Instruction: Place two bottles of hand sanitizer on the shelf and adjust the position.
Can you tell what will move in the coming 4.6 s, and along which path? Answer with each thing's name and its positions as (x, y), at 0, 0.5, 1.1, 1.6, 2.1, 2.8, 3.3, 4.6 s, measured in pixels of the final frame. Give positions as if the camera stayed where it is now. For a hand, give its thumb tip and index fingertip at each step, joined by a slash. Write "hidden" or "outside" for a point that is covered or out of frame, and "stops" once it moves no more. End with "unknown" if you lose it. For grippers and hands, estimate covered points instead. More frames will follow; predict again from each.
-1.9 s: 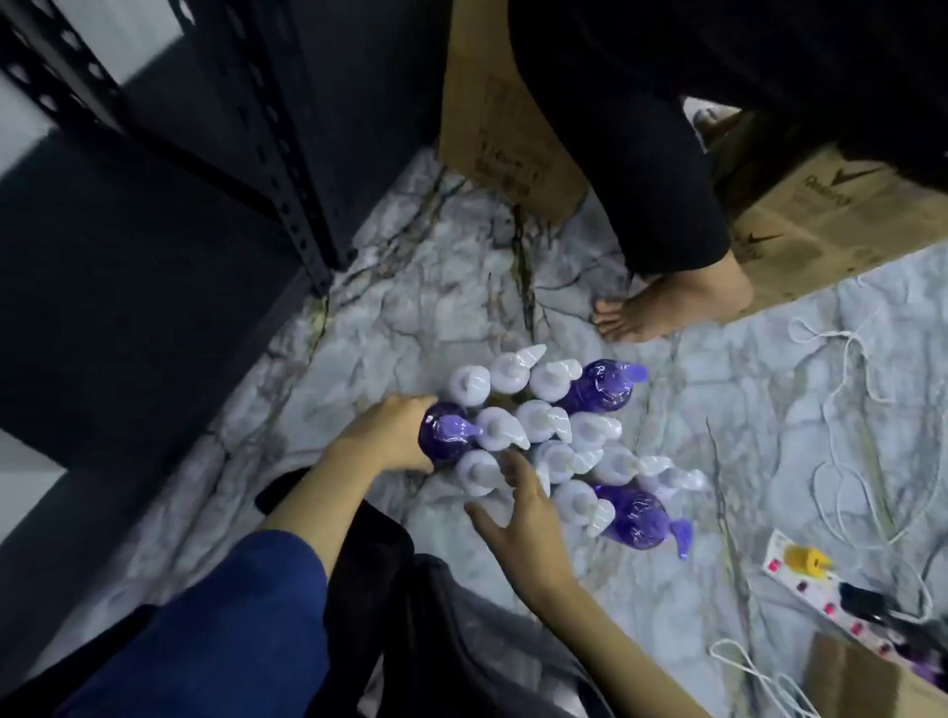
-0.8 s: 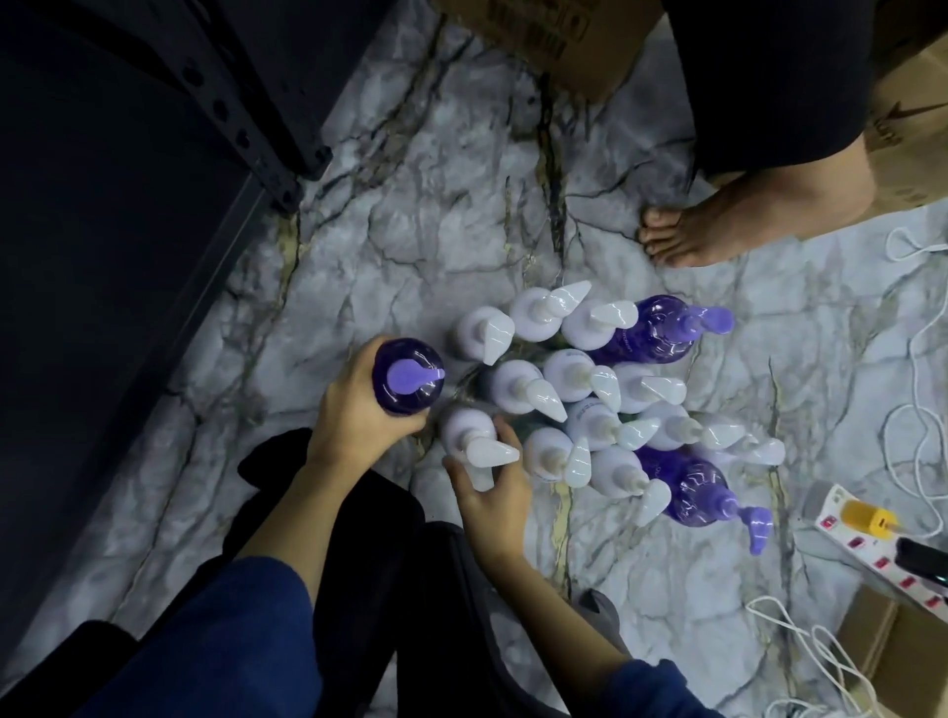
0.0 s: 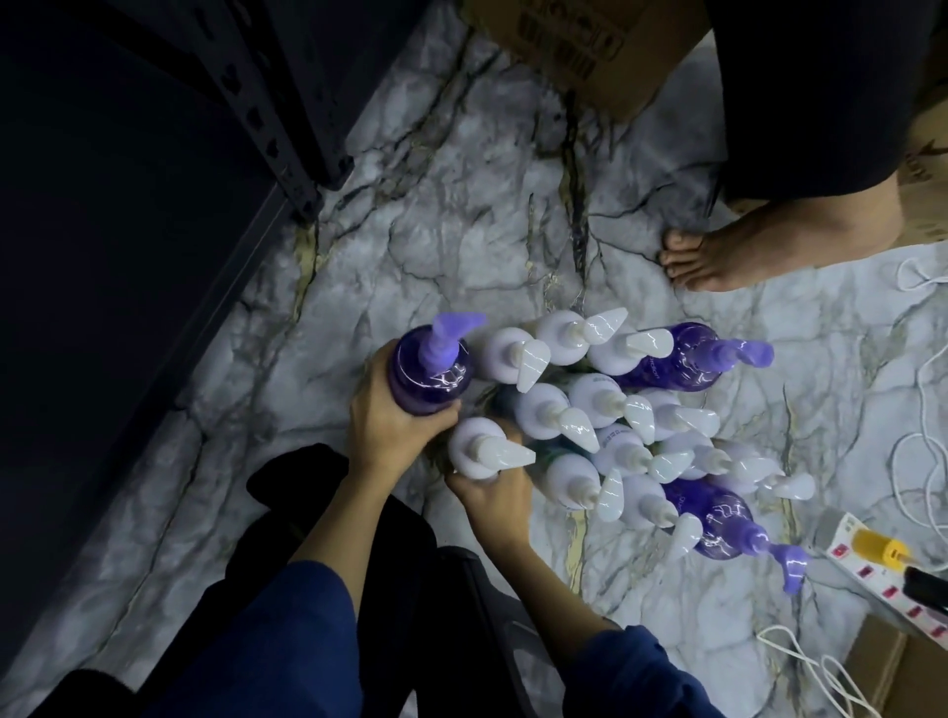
purple pump bottle: (428, 372) (347, 290) hidden hidden hidden hidden hidden hidden
white pump bottle with green label: (474, 449) (531, 432) hidden hidden hidden hidden hidden hidden
left hand: (465, 408)/(414, 346) (423, 336)/(271, 182) unknown
right hand: (449, 470)/(473, 449) (473, 429)/(594, 332) unknown

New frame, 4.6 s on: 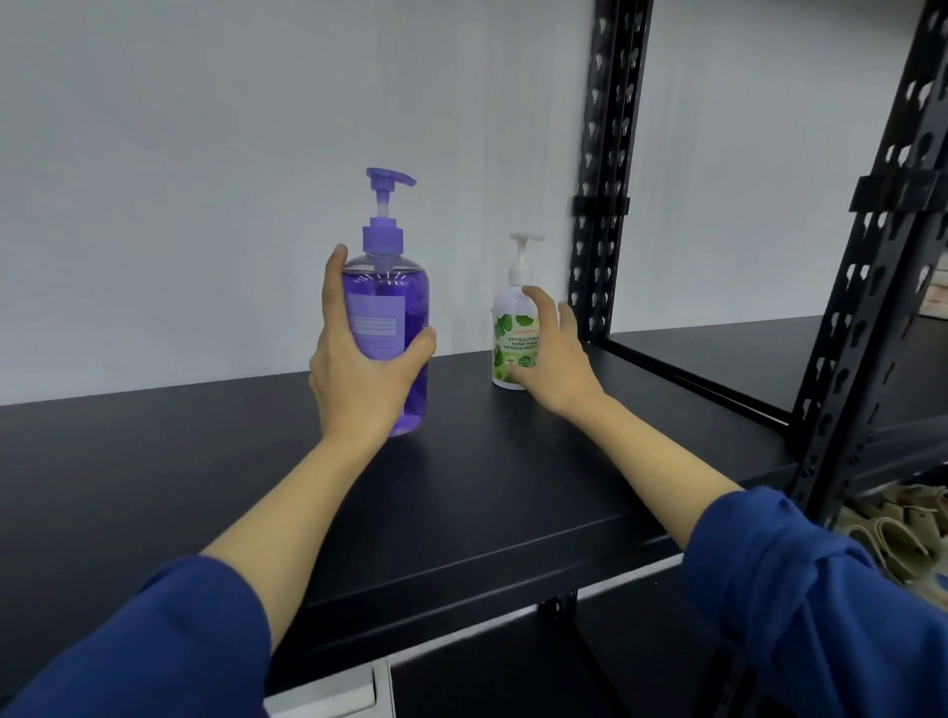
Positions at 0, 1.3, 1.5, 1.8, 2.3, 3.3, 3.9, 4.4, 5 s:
purple pump bottle: (385, 335) outside outside outside outside outside outside outside outside
left hand: (431, 332)/(338, 252) (93, 343)/outside (68, 349)/outside (77, 359)/outside (90, 386)/outside (101, 391)/outside (85, 393)/outside (95, 411)/outside (70, 426)/outside
right hand: (512, 369)/(519, 293) (307, 552)/(319, 525) (313, 547)/(320, 523) (317, 545)/(320, 519) (321, 544)/(320, 523) (315, 548)/(318, 524) (61, 627)/(104, 605) (59, 631)/(97, 600) (56, 637)/(99, 595)

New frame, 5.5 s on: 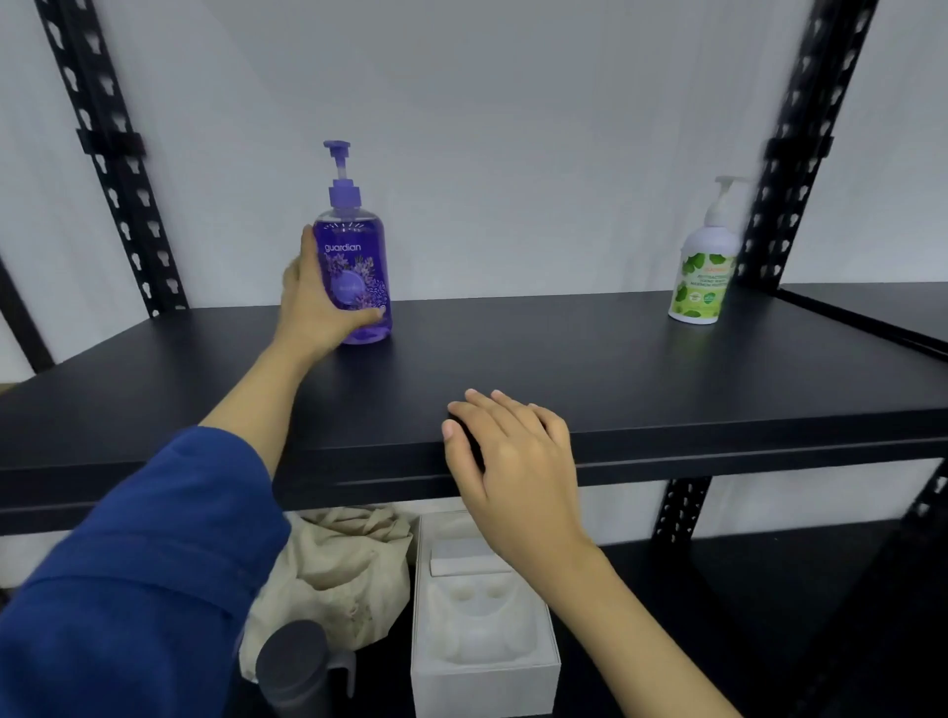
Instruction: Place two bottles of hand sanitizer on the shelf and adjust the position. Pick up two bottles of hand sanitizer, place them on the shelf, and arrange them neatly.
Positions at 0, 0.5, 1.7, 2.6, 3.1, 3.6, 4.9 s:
white pump bottle with yellow label: hidden hidden outside outside outside outside (714, 277)
white pump bottle with blue label: hidden hidden outside outside outside outside (874, 300)
left hand: (383, 313)/(316, 230) (542, 339)/(539, 320) outside outside outside outside (714, 279)/(661, 191)
right hand: (455, 421)/(454, 412) (716, 487)/(712, 497) outside outside outside outside (851, 264)/outside

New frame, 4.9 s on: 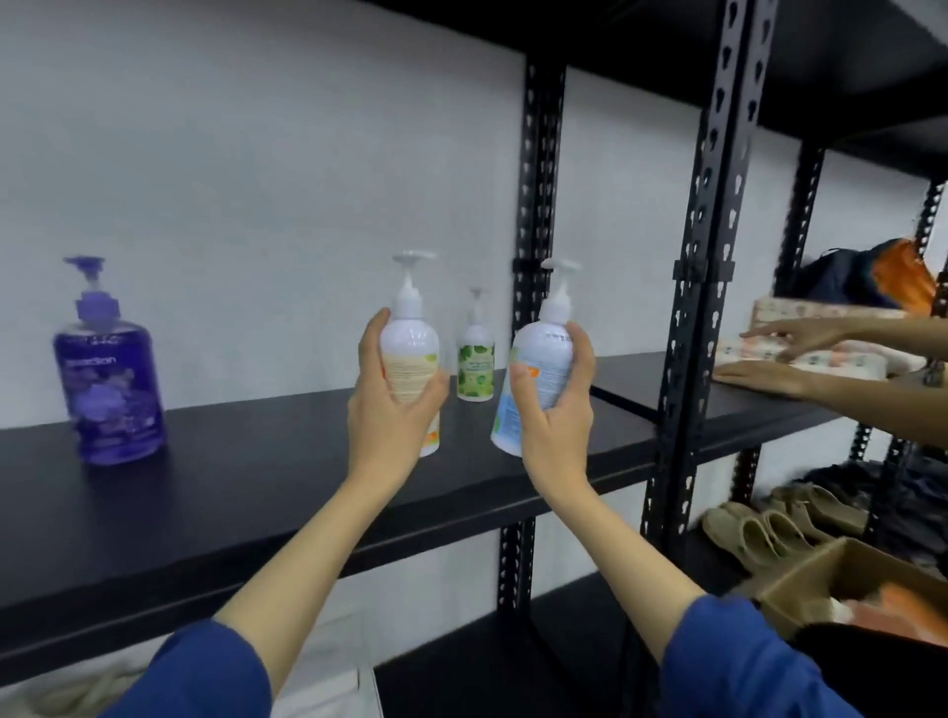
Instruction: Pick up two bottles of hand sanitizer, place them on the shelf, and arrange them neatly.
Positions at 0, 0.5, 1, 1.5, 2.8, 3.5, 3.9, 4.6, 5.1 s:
white pump bottle with yellow label: (410, 378) (350, 340) (329, 352) (322, 355) (327, 356) (326, 355) (326, 354) (298, 360) (302, 379)
white pump bottle with blue label: (535, 382) (415, 354) (388, 371) stops
left hand: (441, 373)/(390, 310) (375, 338)/(329, 289) (351, 348)/(306, 302) (343, 349)/(298, 305) (349, 347)/(304, 302) (348, 346)/(305, 303) (347, 348)/(304, 303) (321, 349)/(276, 312) (324, 370)/(285, 333)
right hand: (515, 359)/(561, 320) (397, 342)/(429, 309) (363, 369)/(396, 334) (371, 389)/(392, 333) (369, 402)/(398, 344) (371, 404)/(397, 339) (369, 406)/(396, 342) (359, 459)/(371, 440) (361, 459)/(373, 438)

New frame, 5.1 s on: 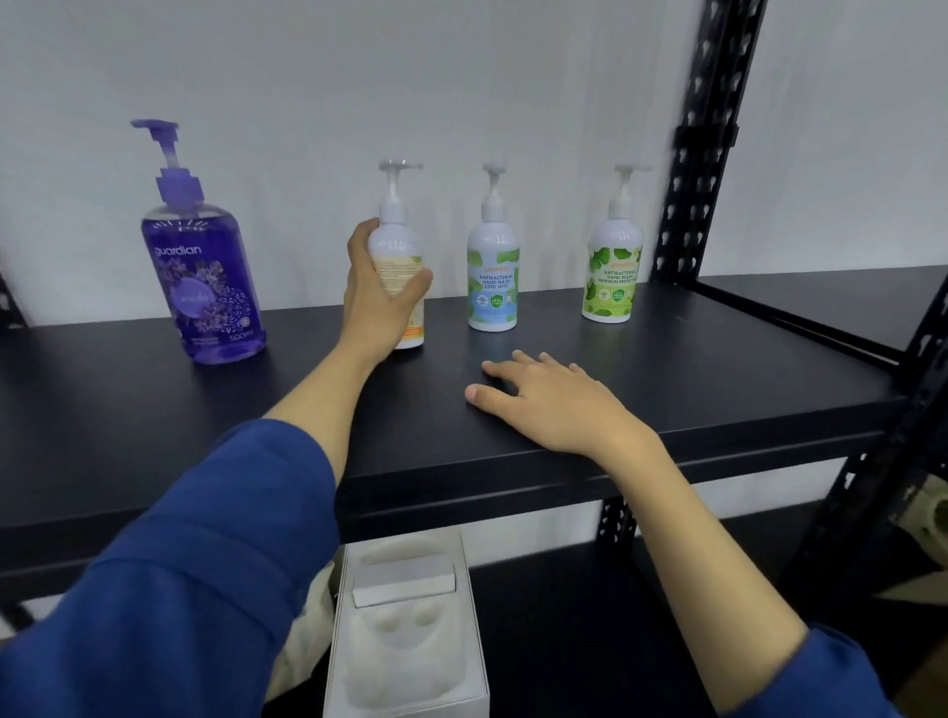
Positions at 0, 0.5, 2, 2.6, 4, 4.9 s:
white pump bottle with yellow label: (397, 281) (380, 283) (373, 281) (369, 282) stops
left hand: (424, 272)/(380, 224) (405, 281)/(353, 222) (402, 319)/(355, 237) (398, 310)/(349, 239) (395, 324)/(342, 230) (396, 326)/(323, 230)

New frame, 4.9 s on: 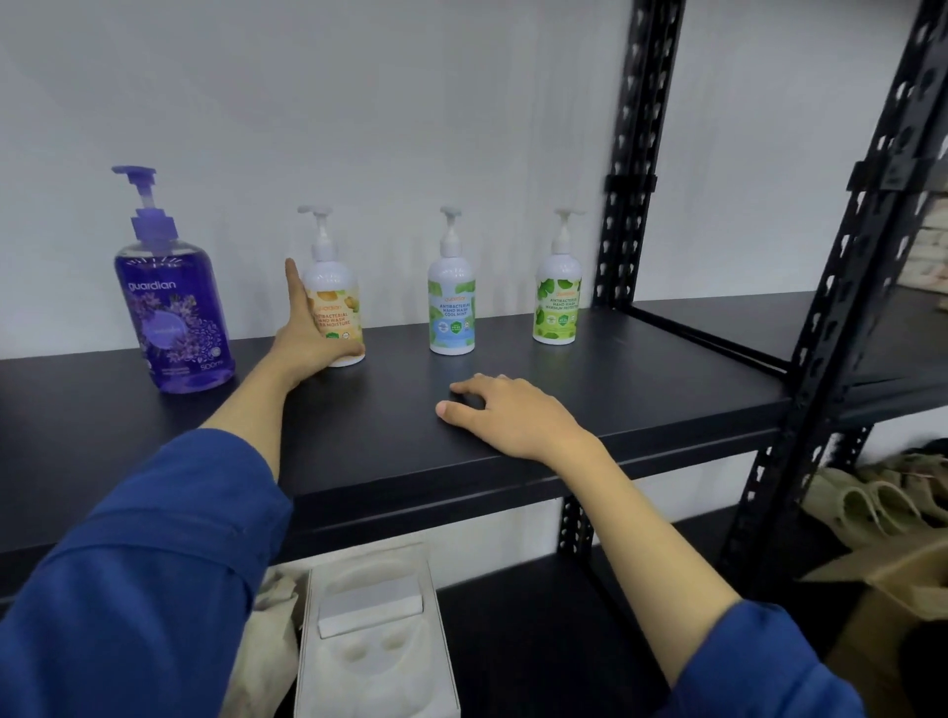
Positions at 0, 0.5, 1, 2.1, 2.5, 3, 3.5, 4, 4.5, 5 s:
white pump bottle with blue label: hidden hidden outside outside outside outside outside outside outside (659, 369)
white pump bottle with yellow label: hidden hidden outside outside outside outside outside outside outside (904, 429)
left hand: (363, 352)/(291, 264) (409, 387)/(386, 374) (798, 685)/(772, 634) outside outside outside outside outside outside/(883, 529) (619, 296)/(547, 213)
right hand: (437, 401)/(449, 382) (576, 421)/(581, 424) outside outside outside outside outside outside outside (700, 308)/(777, 259)

